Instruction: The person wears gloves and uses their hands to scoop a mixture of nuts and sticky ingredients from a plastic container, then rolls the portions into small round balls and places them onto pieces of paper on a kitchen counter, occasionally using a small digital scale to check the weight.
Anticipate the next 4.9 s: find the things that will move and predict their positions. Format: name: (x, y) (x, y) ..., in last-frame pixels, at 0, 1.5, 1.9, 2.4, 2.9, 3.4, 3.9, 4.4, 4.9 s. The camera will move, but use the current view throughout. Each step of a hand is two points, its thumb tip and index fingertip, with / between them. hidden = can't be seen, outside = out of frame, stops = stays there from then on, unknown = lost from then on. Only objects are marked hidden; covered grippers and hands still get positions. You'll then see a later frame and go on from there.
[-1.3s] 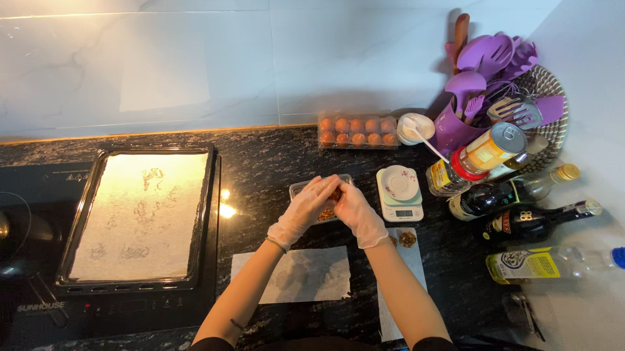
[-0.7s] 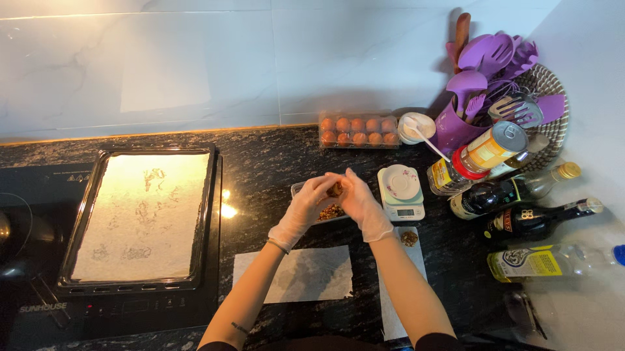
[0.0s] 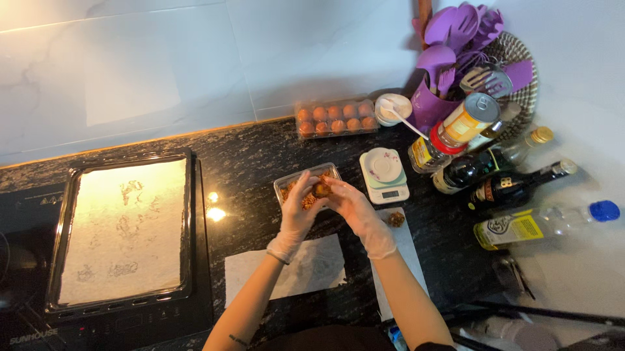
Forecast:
nut mixture ball: (320, 189) (379, 237) (375, 242) stops
left hand: (325, 199)/(309, 171) (358, 228)/(363, 218) (291, 185)/(294, 177) (277, 187)/(280, 175) (278, 188)/(281, 176) (278, 188)/(281, 177) (277, 189)/(281, 177) (277, 189)/(281, 177) (310, 200)/(308, 188)
right hand: (339, 182)/(326, 178) (385, 242)/(391, 228) (363, 198)/(366, 183) (319, 196)/(297, 181) (317, 202)/(304, 186) (314, 197)/(311, 188) (312, 196)/(307, 185) (311, 187)/(307, 180) (319, 204)/(312, 184)

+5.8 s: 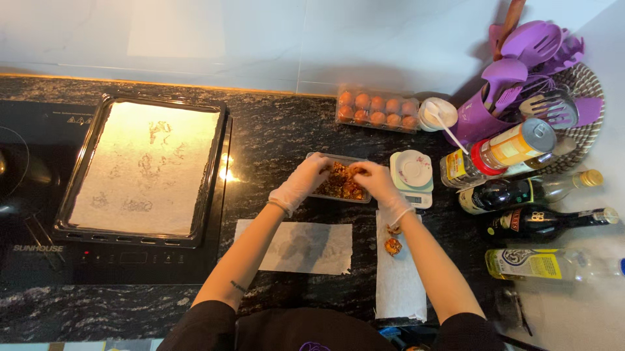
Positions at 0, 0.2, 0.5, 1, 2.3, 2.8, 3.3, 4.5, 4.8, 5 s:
left hand: (326, 173)/(330, 166) (319, 177)/(332, 165) (315, 175)/(326, 165) (311, 176)/(321, 162) (309, 175)/(319, 161) (311, 174)/(319, 160) (313, 176)/(320, 161) (312, 175)/(317, 161) (337, 188)/(340, 178) (344, 189)/(343, 186)
right hand: (356, 176)/(352, 167) (352, 175)/(350, 163) (356, 187)/(350, 162) (345, 180)/(339, 169) (342, 186)/(334, 172) (344, 178)/(341, 170) (353, 179)/(345, 163) (345, 179)/(340, 169) (361, 171)/(353, 164) (371, 160)/(358, 161)

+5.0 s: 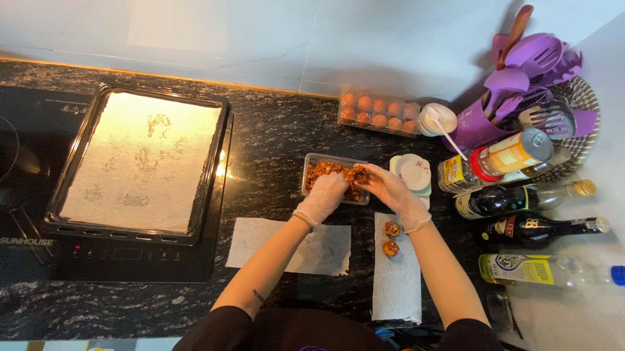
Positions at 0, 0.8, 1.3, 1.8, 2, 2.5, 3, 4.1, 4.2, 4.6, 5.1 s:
nut mixture ball with yellow center: (360, 176) (354, 179) (355, 177) (346, 177) (346, 178) (339, 173) (338, 172) (355, 181) stops
left hand: (344, 193)/(343, 190) (349, 180)/(352, 169) (353, 184)/(353, 171) (345, 176)/(344, 166) (345, 178)/(344, 164) (339, 155)/(347, 165) (332, 151)/(338, 164) (353, 190)/(360, 165) (355, 193)/(361, 168) (351, 193)/(363, 169) (355, 191)/(368, 172)
right hand: (371, 165)/(359, 165) (363, 161)/(347, 165) (356, 166)/(350, 168) (354, 162)/(355, 171) (354, 162)/(354, 171) (367, 169)/(343, 175) (355, 175)/(343, 175) (364, 173)/(352, 171) (359, 175)/(349, 171) (356, 171)/(345, 169) (361, 172)/(352, 168)

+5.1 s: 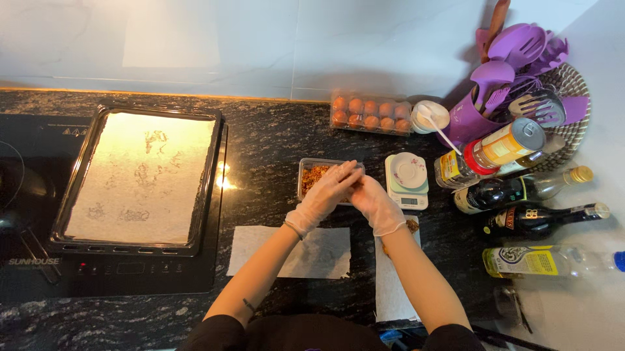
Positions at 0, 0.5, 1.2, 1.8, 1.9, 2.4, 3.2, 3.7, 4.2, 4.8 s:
nut mixture ball with yellow center: (347, 183) (345, 184) (344, 179) (338, 174) (336, 174) (315, 169) (325, 175) (332, 174) (315, 167) (313, 174)
left hand: (349, 192)/(359, 172) (347, 187)/(355, 166) (340, 176)/(347, 168) (338, 178)/(337, 159) (339, 178)/(339, 159) (324, 170)/(324, 158) (331, 184)/(329, 163) (340, 183)/(338, 162) (319, 165)/(321, 158) (319, 175)/(316, 163)
right hand: (356, 172)/(347, 168) (356, 170)/(343, 170) (372, 162)/(358, 150) (347, 179)/(343, 172) (348, 177)/(344, 170) (351, 188)/(348, 181) (349, 174)/(346, 167) (342, 176)/(342, 170) (352, 175)/(348, 169) (330, 188)/(327, 179)

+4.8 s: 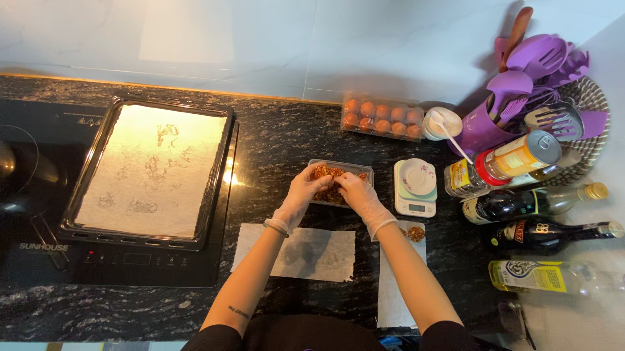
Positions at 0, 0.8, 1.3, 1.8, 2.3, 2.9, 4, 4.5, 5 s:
nut mixture ball with yellow center: (323, 175) (336, 175) (342, 171) (339, 177) (344, 177) (350, 177) (405, 169) (416, 178) (416, 178)
left hand: (329, 176)/(327, 164) (343, 185)/(339, 166) (340, 181)/(337, 159) (341, 183)/(339, 162) (351, 196)/(366, 177) (355, 189)/(353, 165) (341, 182)/(333, 158) (329, 181)/(326, 164) (325, 176)/(325, 163)
right hand: (339, 190)/(336, 180) (346, 178)/(348, 173) (349, 180)/(353, 167) (370, 177)/(364, 172) (360, 182)/(349, 177) (374, 171)/(353, 174) (395, 172)/(399, 164) (420, 183)/(426, 165) (432, 166)/(441, 147)

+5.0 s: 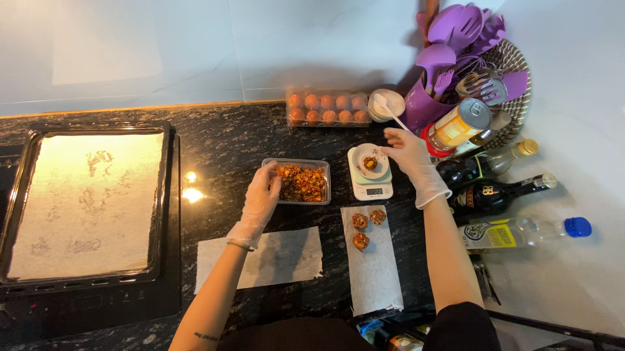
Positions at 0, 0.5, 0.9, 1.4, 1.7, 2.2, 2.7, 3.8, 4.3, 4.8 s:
small pinch of nut mixture: hidden hidden hidden (308, 169) (381, 153) (374, 159) stops
left hand: (278, 178)/(276, 165) (265, 179)/(268, 167) stops
right hand: (381, 150)/(386, 130) (296, 185)/(288, 171) (286, 183)/(282, 176) (317, 166)/(308, 163) (384, 154)/(385, 149) (394, 152)/(388, 147) (385, 144)/(383, 135) (312, 176)/(305, 170) (311, 185)/(311, 186) (313, 186)/(310, 180)

